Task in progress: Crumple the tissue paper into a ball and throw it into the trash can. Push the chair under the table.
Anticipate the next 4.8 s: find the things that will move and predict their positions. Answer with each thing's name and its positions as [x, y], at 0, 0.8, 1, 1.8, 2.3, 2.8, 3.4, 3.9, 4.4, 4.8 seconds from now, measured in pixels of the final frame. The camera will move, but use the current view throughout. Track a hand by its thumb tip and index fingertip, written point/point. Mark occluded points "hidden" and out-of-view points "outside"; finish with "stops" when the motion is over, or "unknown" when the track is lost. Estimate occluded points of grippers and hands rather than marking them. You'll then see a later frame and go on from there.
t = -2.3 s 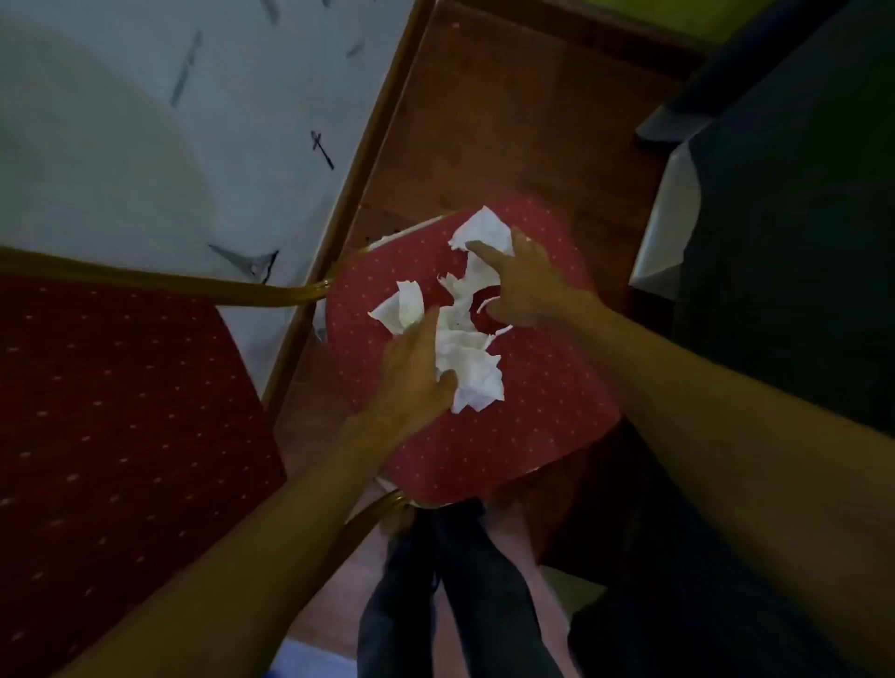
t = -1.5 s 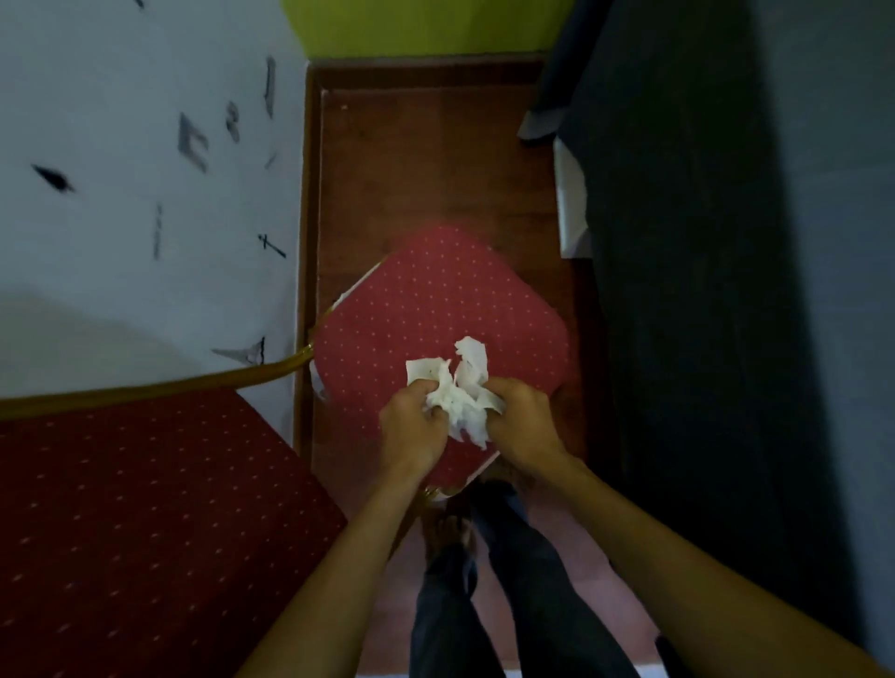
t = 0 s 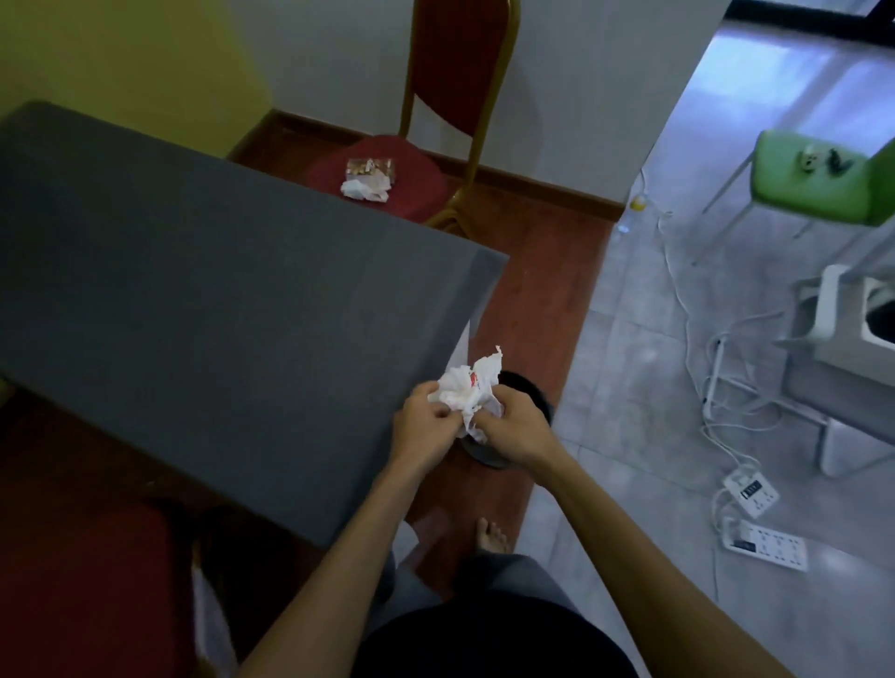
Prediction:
crumpled white tissue paper: [467, 389] [497, 421] [488, 425] [497, 421] stops
red chair with gold frame: [91, 594] [91, 594] [91, 594] [91, 594] [91, 594] [91, 594] [91, 594] outside outside [93, 596]
left hand: [468, 411]/[453, 386] [501, 418]/[502, 411] [493, 420]/[493, 413] [490, 388]/[492, 375] [290, 411]/[292, 384] outside outside outside outside outside
right hand: [477, 415]/[473, 417] [505, 416]/[508, 420] [500, 428]/[504, 424] [501, 407]/[502, 397] [336, 395]/[322, 379] outside outside outside outside outside

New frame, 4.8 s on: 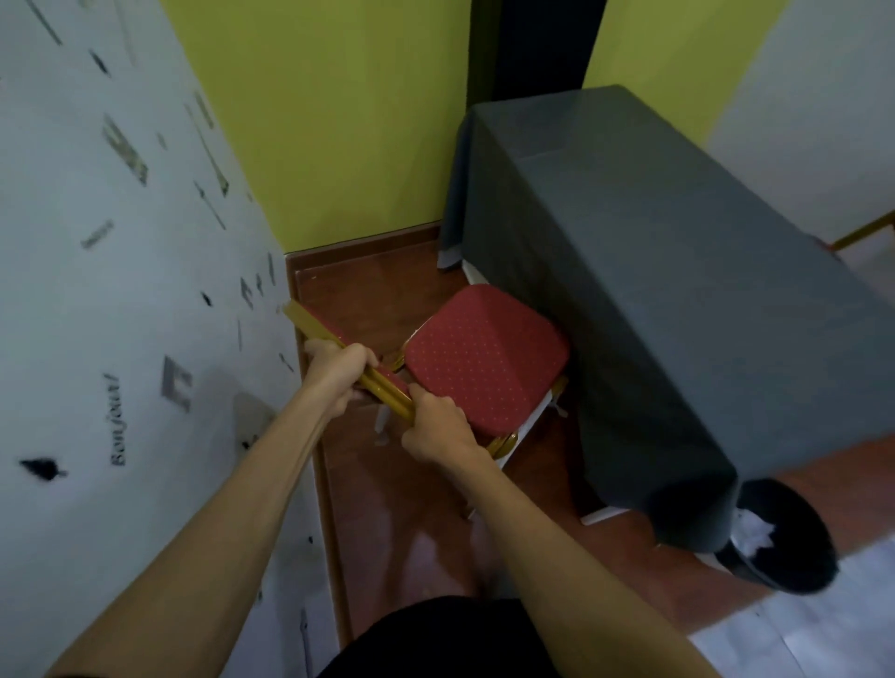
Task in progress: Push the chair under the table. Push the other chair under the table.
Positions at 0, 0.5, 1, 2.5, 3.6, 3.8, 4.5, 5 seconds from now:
red chair with gold frame: [459, 370] [478, 353] [483, 354] [501, 293] [487, 282] stops
left hand: [371, 365]/[339, 348] [402, 323]/[372, 307] [400, 312]/[373, 295] [504, 213]/[482, 198] [563, 315]/[568, 309] [628, 348]/[634, 343] outside outside
right hand: [405, 435]/[405, 401] [431, 392]/[435, 350] [419, 385]/[429, 343] [513, 280]/[519, 249] [597, 358]/[609, 335] [659, 403]/[675, 385] outside outside

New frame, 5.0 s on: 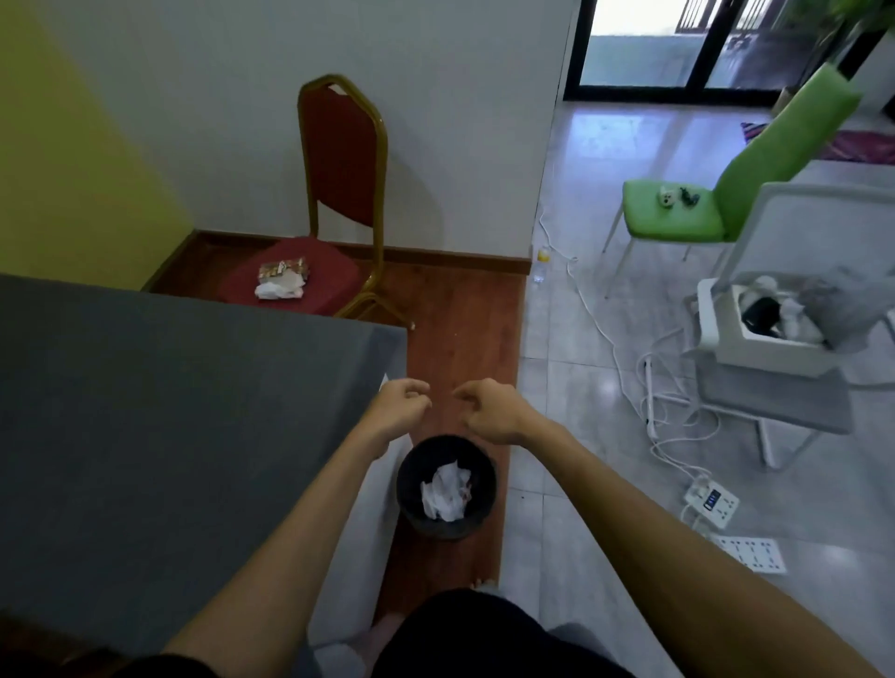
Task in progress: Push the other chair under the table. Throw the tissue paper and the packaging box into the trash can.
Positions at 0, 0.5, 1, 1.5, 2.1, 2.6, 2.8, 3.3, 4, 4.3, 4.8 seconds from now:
brown Collon box with white tissue: [282, 278] [282, 278] [282, 278] [282, 278] [282, 278] [282, 278] [282, 278] [282, 278] [290, 287] [283, 274] [245, 248]
left hand: [426, 402]/[430, 388] [484, 328]/[485, 324] [456, 278]/[453, 274] [377, 191]/[373, 194] [346, 175]/[343, 176] [306, 208]/[303, 207] [285, 221]/[282, 224] [286, 251]/[291, 255] [286, 275]/[283, 271] [274, 250]/[279, 254] [234, 204]/[241, 217]
right hand: [468, 414]/[458, 392] [518, 329]/[503, 319] [485, 253]/[471, 251] [408, 175]/[398, 180] [376, 161]/[369, 167] [330, 190]/[325, 198] [309, 198]/[305, 206] [293, 237]/[294, 244] [284, 270]/[292, 273] [277, 253]/[281, 261] [239, 206]/[239, 218]

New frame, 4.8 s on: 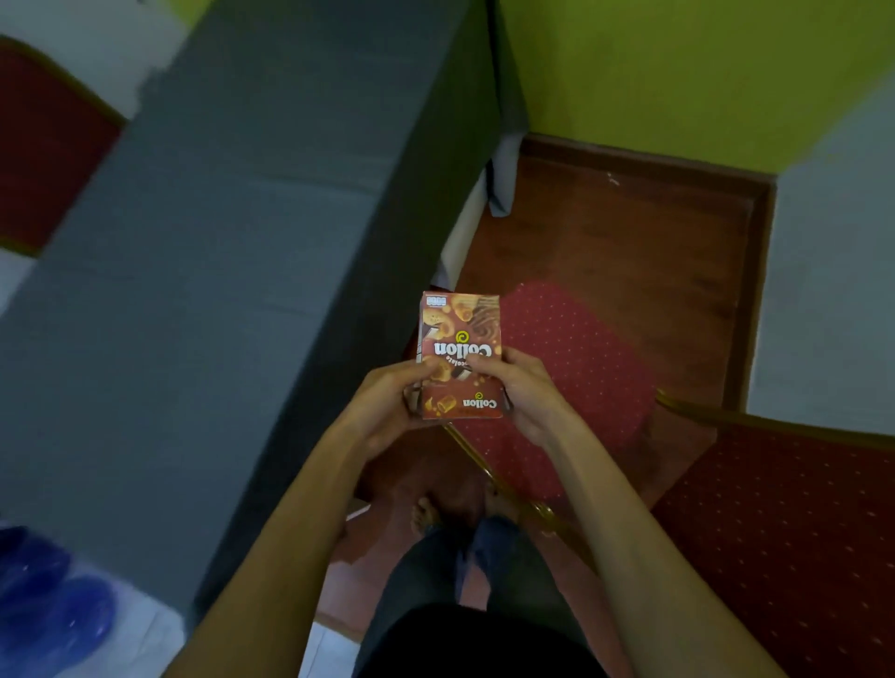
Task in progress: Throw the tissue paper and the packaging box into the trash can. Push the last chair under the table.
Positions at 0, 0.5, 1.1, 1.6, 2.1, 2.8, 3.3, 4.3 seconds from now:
brown Collon box with white tissue: [461, 355] [235, 429] outside [131, 652] [249, 576] [283, 554] stops
left hand: [441, 365]/[451, 368] [169, 503]/[188, 487] outside outside [187, 623]/[191, 612] [146, 660]/[145, 632] outside [767, 657]/[774, 621]
right hand: [465, 365]/[465, 358] [203, 472]/[210, 413] outside outside [182, 621]/[187, 612] [164, 642]/[171, 616] outside outside

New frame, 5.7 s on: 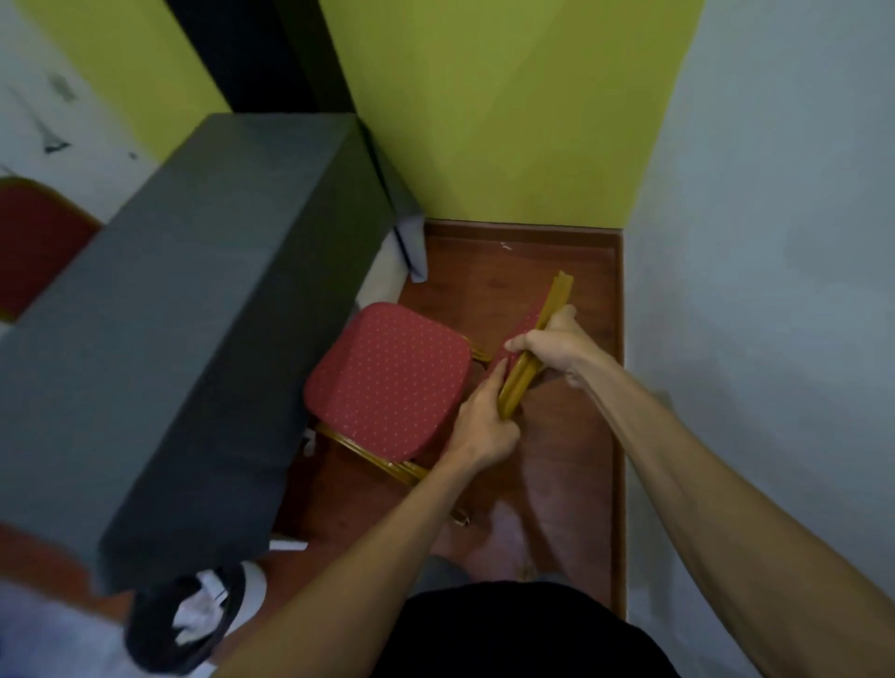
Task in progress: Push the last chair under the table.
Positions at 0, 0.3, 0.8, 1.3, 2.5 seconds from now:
red chair with gold frame: [427, 389] [393, 378] [380, 369] [366, 361] [344, 341]
left hand: [513, 426]/[506, 355] [451, 409]/[443, 339] [427, 362]/[418, 295] [388, 338]/[383, 274] [296, 315]/[300, 256]
right hand: [500, 345]/[545, 318] [449, 323]/[486, 294] [417, 274]/[448, 258] [392, 245]/[400, 238] [307, 226]/[327, 222]

